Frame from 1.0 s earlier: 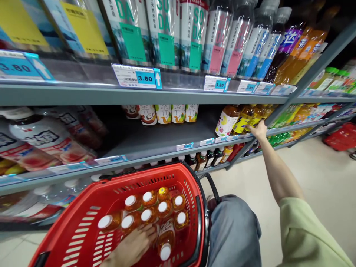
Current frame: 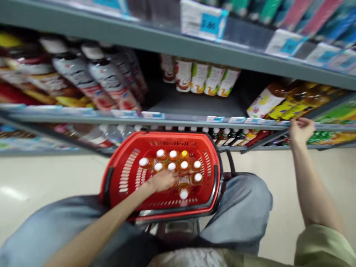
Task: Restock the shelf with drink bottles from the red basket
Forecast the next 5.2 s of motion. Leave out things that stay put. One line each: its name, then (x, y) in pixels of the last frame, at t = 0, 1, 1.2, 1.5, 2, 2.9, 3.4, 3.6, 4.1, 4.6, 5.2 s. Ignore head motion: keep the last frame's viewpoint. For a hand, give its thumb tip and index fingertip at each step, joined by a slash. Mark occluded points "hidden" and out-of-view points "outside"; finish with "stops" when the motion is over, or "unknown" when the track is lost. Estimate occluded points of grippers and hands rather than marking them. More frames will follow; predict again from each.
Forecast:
yellow-capped bottle with yellow label: (184, 157) (185, 160) (185, 161) (183, 160) (175, 162) (179, 151) (177, 151) (177, 151) (180, 152) (184, 157) (181, 161)
left hand: (172, 182)/(176, 182) (160, 176)/(163, 170) (163, 176)/(166, 169) (160, 172)/(163, 164) (166, 173)/(167, 150) (168, 170)/(162, 150) (157, 159)/(164, 155) (154, 152)/(168, 161) (158, 155)/(169, 161) (173, 175)/(168, 157) (165, 175)/(170, 179)
right hand: (289, 121)/(297, 119) (183, 158)/(181, 155) (182, 159)/(182, 156) (180, 159)/(181, 157) (179, 153)/(182, 152) (198, 132)/(203, 133) (195, 131)/(203, 136) (193, 132)/(201, 137) (196, 132)/(201, 136) (202, 131)/(206, 135) (200, 135)/(202, 138)

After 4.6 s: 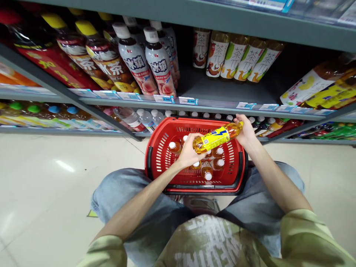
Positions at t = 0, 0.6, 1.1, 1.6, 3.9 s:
yellow-capped bottle with yellow label: (217, 138) (215, 141) (213, 137) (253, 128) (239, 170)
yellow-capped bottle with yellow label: (326, 95) (326, 95) (326, 95) (326, 95) outside
left hand: (207, 153)/(203, 137) (201, 152)/(208, 155) (196, 150)/(208, 152) (274, 117)/(291, 115) outside/(347, 95)
right hand: (235, 114)/(239, 118) (233, 118)/(234, 121) (215, 123)/(219, 121) (237, 137)/(239, 121) (226, 180)/(222, 164)

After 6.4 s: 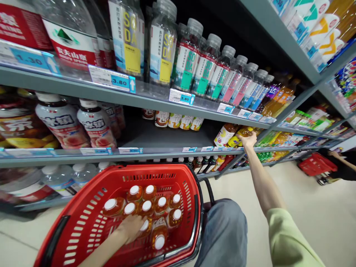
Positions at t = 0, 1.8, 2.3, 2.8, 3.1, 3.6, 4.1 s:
yellow-capped bottle with yellow label: (240, 136) (234, 144) stops
tea bottle with white and brown label: hidden hidden hidden hidden hidden (128, 233) (133, 227)
left hand: (138, 231)/(145, 220) (141, 237)/(146, 225) (131, 233)/(140, 225) (132, 233)/(138, 231) (122, 246)/(134, 234) (128, 233)/(134, 224) (139, 191)/(138, 186)

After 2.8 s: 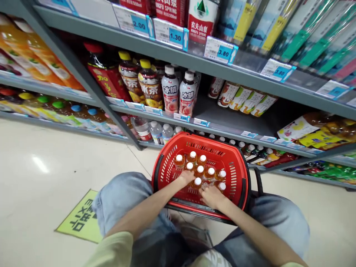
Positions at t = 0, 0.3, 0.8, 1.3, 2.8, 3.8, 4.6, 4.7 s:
tea bottle with white and brown label: hidden hidden (195, 177) (197, 175) (202, 177) (199, 174) (201, 178) (200, 181)
left hand: (190, 179)/(193, 179) (185, 183)/(192, 180) (198, 176)/(201, 173) (203, 152)/(201, 148) (209, 153)/(206, 148) (206, 151)/(201, 148) (206, 151)/(201, 152) (203, 152)/(196, 156)
right hand: (200, 200)/(200, 194) (201, 200)/(201, 191) (190, 193)/(192, 171) (189, 195)/(195, 178) (209, 173)/(193, 181) (195, 187)/(203, 176) (202, 186)/(198, 175) (202, 191)/(195, 176)

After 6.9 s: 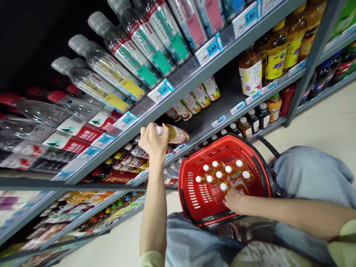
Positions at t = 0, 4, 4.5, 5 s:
tea bottle with white and brown label: (173, 134) (172, 116) stops
left hand: (163, 125)/(161, 130) (170, 111)/(165, 108) unknown
right hand: (239, 209)/(228, 205) (233, 219)/(226, 210) (233, 220)/(226, 209) (231, 211)/(226, 207)

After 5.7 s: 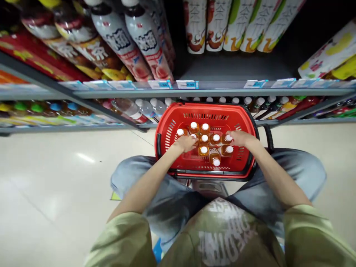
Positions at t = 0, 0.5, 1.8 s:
tea bottle with white peach-print label: (227, 151) (224, 148) (230, 142)
left hand: (194, 147)/(196, 141) (197, 153)/(199, 148) (218, 165)/(223, 144)
right hand: (232, 142)/(227, 135) (227, 154)/(224, 145) (244, 110)/(249, 120)

